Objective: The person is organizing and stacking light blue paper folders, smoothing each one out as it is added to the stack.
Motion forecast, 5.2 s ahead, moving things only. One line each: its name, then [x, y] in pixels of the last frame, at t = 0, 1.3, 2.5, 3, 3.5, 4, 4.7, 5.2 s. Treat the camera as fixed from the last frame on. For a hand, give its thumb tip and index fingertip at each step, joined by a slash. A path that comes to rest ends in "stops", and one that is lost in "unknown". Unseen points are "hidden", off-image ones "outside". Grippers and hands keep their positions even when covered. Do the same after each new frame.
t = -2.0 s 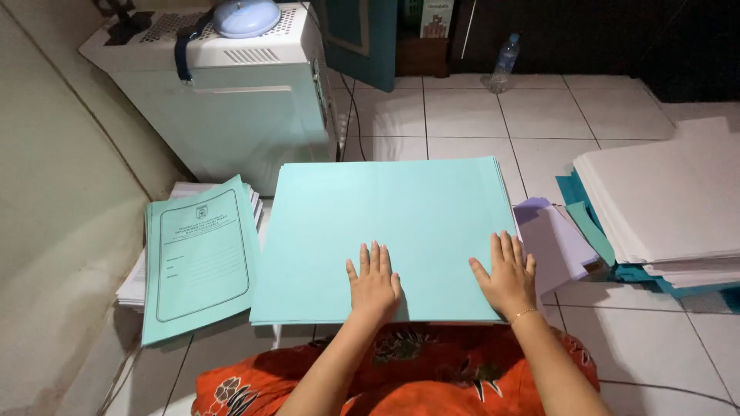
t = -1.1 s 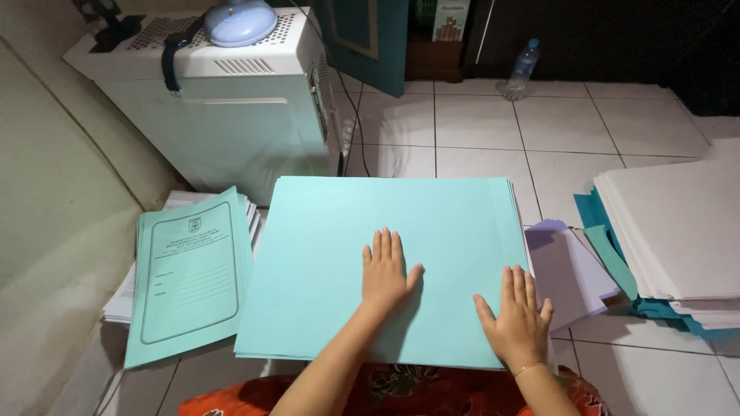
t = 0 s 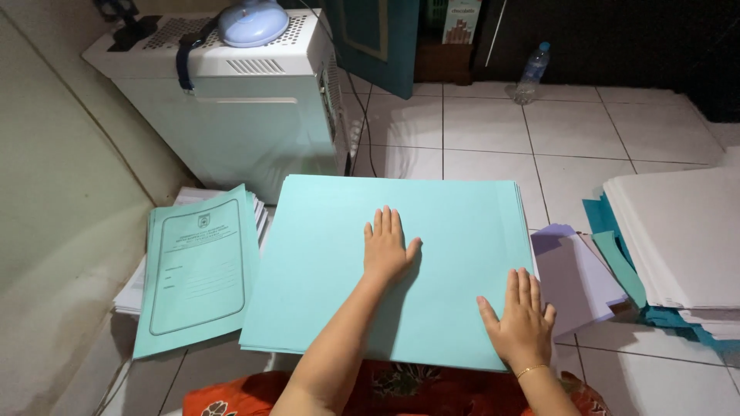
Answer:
left hand: [417, 238]/[394, 212] [289, 316]/[259, 302] [414, 255]/[392, 230] [412, 291]/[389, 260] [414, 207]/[391, 185] [386, 342]/[384, 302] [380, 343]/[365, 307] [358, 330]/[332, 303]

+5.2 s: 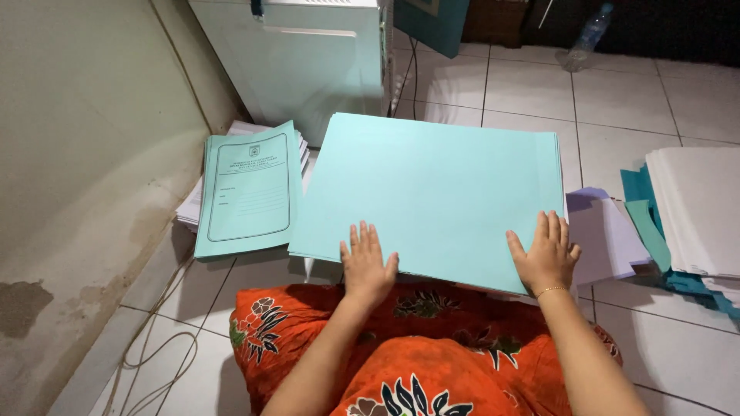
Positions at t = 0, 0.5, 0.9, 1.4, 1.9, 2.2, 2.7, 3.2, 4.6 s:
left hand: [395, 252]/[372, 228] [451, 177]/[434, 153] [450, 155]/[432, 133] [435, 253]/[419, 221] [458, 160]/[432, 138] [454, 160]/[431, 136] [414, 248]/[403, 220] [368, 228]/[337, 213] [416, 242]/[418, 216]
right hand: [510, 232]/[541, 217] [509, 236]/[540, 219] [511, 236]/[542, 216] [510, 234]/[540, 219] [508, 235]/[539, 219] [510, 237]/[542, 216] [511, 234]/[540, 220] [510, 234]/[539, 220] [448, 250]/[452, 226]

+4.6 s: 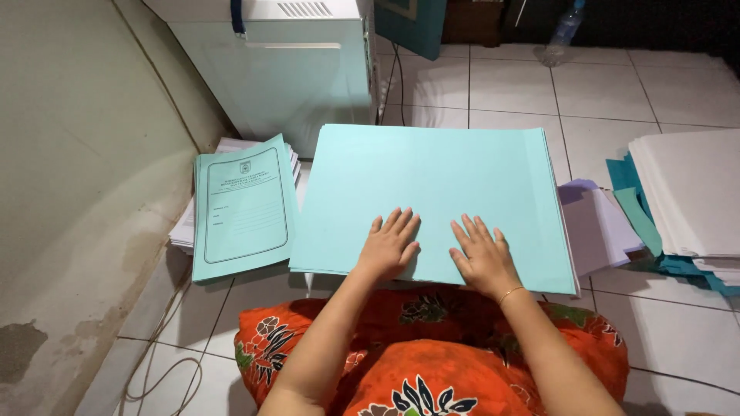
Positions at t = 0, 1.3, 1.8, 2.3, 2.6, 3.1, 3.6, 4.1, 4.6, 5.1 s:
left hand: [418, 244]/[417, 218] [381, 234]/[368, 210] [401, 230]/[374, 210] [364, 227]/[351, 205] [345, 222]/[317, 211] [417, 246]/[415, 219] [340, 224]/[313, 213] [423, 236]/[414, 211] [309, 210]/[295, 195] [221, 259]/[217, 289]
right hand: [451, 250]/[452, 225] [487, 249]/[492, 223] [462, 237]/[493, 222] [487, 243]/[497, 219] [513, 237]/[544, 227] [443, 252]/[439, 227] [524, 240]/[553, 230] [428, 239]/[430, 215] [426, 229]/[436, 217] [264, 210]/[275, 185]

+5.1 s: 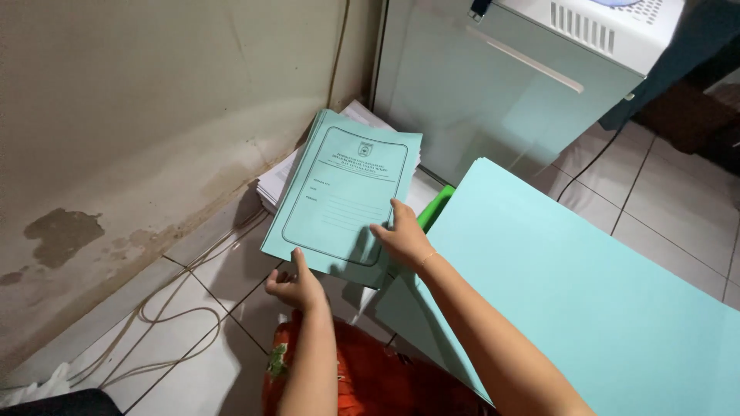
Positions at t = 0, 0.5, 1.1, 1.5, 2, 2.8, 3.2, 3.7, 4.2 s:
light blue paper folder with printed cover: [347, 199] [344, 197] [390, 187] [646, 347] [620, 362] [565, 326] [548, 322] stops
left hand: [297, 250]/[275, 273] [315, 259]/[295, 257] [314, 313]/[290, 297] [521, 402]/[524, 362] outside/[524, 386] [492, 373]/[456, 399] [486, 384]/[475, 399] [475, 385]/[472, 403] [589, 397]/[592, 348]
right hand: [372, 227]/[393, 201] [373, 251]/[378, 217] [447, 298]/[442, 270] outside outside outside outside outside outside

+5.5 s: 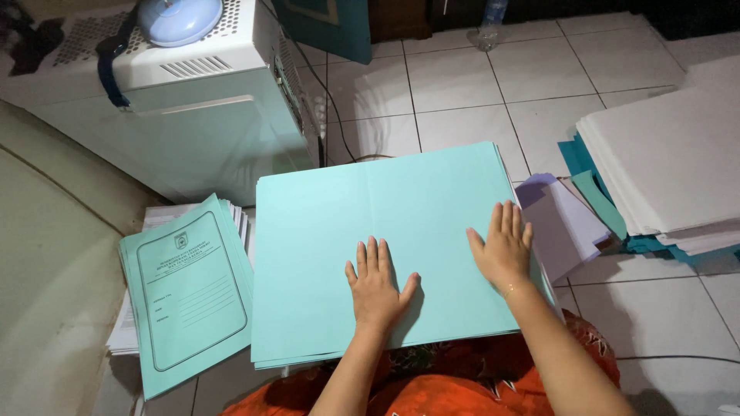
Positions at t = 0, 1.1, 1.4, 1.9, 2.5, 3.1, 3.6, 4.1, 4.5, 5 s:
left hand: [417, 274]/[384, 243] [415, 275]/[382, 244] [406, 270]/[382, 244] [391, 273]/[384, 243] [391, 273]/[383, 244] [411, 275]/[384, 244] stops
right hand: [469, 228]/[499, 209] [460, 185]/[485, 167] [493, 273]/[523, 251] [407, 320]/[401, 282] [400, 332]/[406, 295] [480, 241]/[502, 212] [457, 167]/[479, 147] [493, 293]/[523, 263] [456, 178]/[482, 155] [458, 185]/[484, 167]

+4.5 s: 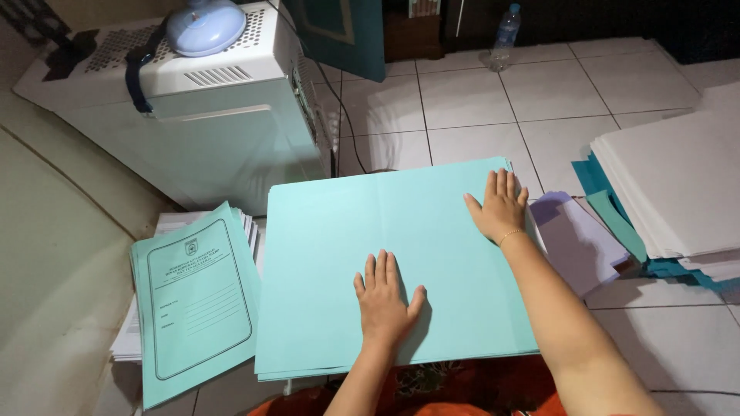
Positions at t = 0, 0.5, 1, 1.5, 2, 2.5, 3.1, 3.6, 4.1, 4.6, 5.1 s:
left hand: [420, 287]/[389, 255] [421, 286]/[391, 255] [421, 282]/[389, 252] [407, 280]/[392, 253] stops
right hand: [467, 193]/[493, 172] [469, 200]/[496, 184] [485, 312]/[521, 286] [497, 324]/[521, 290] [434, 341]/[441, 302] [485, 239]/[510, 218] [476, 213]/[501, 190] [490, 274]/[523, 251] [462, 178]/[490, 162] [498, 308]/[534, 279] [474, 327]/[491, 290]

